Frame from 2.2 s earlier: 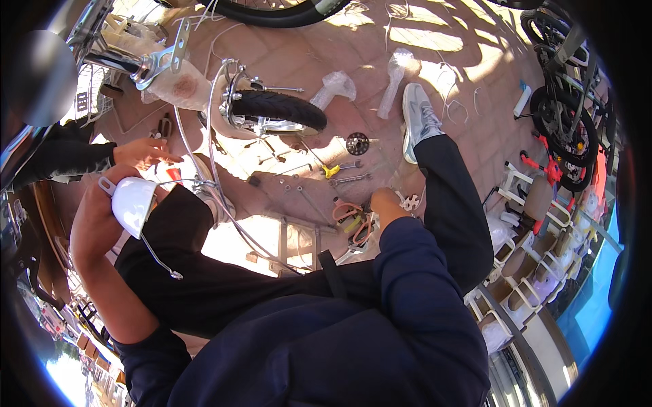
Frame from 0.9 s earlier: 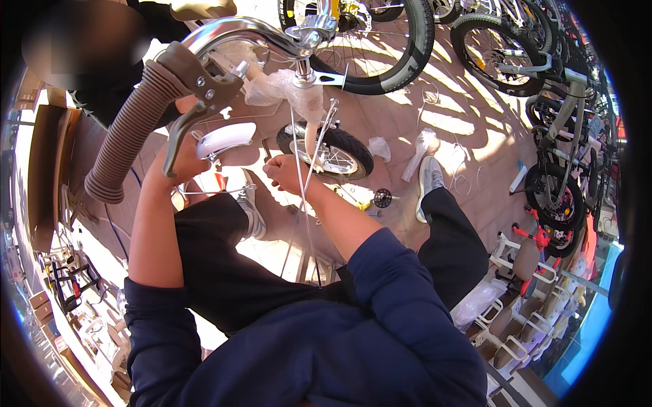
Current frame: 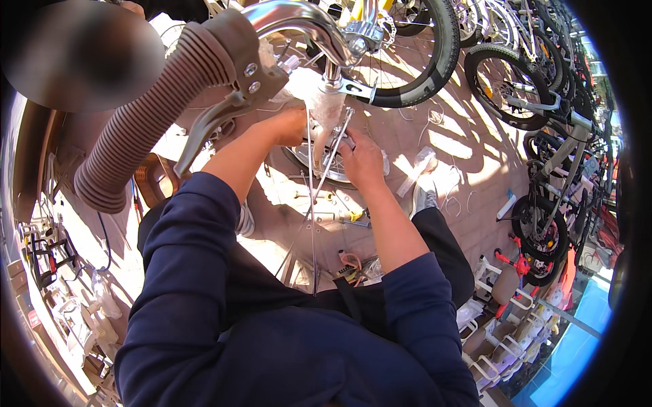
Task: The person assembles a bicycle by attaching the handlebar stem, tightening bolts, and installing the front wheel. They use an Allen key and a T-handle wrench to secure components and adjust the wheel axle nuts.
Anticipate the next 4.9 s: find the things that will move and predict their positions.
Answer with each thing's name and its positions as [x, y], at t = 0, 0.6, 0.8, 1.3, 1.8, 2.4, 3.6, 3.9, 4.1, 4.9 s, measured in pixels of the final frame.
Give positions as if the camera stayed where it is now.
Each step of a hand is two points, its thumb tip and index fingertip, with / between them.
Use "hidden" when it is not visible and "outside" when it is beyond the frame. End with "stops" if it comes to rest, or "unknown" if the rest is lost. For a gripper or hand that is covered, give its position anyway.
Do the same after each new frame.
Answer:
white bicycle fender: [344, 143] [345, 143] [344, 143] [341, 143] [338, 141] [338, 151] [330, 135] hidden hidden hidden
silver brake caliper with cable: [343, 126] [343, 126] [343, 126] [343, 126] [343, 126] [343, 126] [343, 126] [348, 128] [354, 125] [366, 148]
left hand: [299, 133]/[318, 117] [317, 144]/[329, 123] [317, 135]/[320, 124] [314, 122]/[317, 119] [311, 121]/[311, 124] [267, 168]/[260, 168] [294, 142]/[296, 124] [318, 139]/[324, 125] [316, 138]/[324, 125] [345, 157]/[345, 149]
right hand: [342, 144]/[346, 131] [342, 147]/[348, 131] [345, 152]/[353, 135] [346, 152]/[354, 136] [348, 142]/[353, 130] [349, 157]/[354, 142] [392, 135]/[382, 136] [342, 136]/[351, 130] [342, 135]/[350, 129] [356, 156]/[366, 152]

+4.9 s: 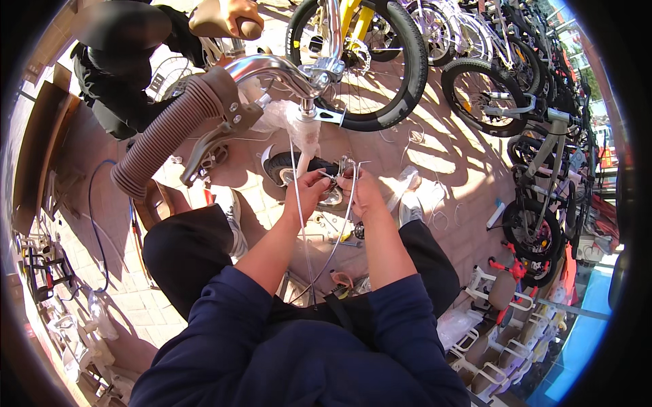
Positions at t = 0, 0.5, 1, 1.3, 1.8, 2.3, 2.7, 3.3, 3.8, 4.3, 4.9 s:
left hand: [326, 179]/[326, 171] [331, 179]/[330, 175] [328, 185]/[328, 185] [331, 183]/[331, 184] [334, 181]/[333, 181] [335, 182]/[334, 182] [333, 182]/[332, 183] [316, 168]/[322, 167] [315, 165]/[323, 165] [324, 166]/[332, 166] [329, 164]/[334, 167]
right hand: [336, 177]/[346, 173] [339, 181]/[348, 178] [340, 180]/[345, 179] [350, 200]/[350, 205] [345, 197]/[348, 188] [346, 193]/[352, 186] [343, 195]/[342, 187] [344, 195]/[340, 188] [344, 197]/[339, 189] [347, 193]/[342, 189] [334, 181]/[337, 177]

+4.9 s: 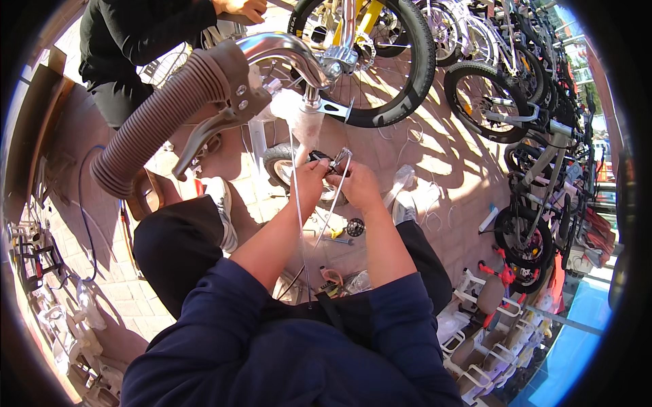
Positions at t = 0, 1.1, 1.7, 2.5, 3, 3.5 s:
white bicycle fender: [258, 138] [258, 138] [258, 138] hidden hidden [273, 150]
silver brake caliper with cable: [340, 163] [330, 150] [327, 149] [325, 149] [318, 160] [328, 147]
slotted metal bracket strip: hidden hidden [375, 170] [364, 156] [354, 168] [365, 154]
left hand: [326, 160]/[331, 163] [304, 156]/[305, 157] [306, 158]/[307, 159] [259, 142]/[262, 142] [241, 144]/[236, 139] [265, 158]/[272, 143]
right hand: [330, 177]/[334, 174] [328, 160]/[331, 158] [323, 155]/[331, 149] [307, 161]/[316, 158] [302, 171]/[312, 167] [313, 161]/[321, 157]

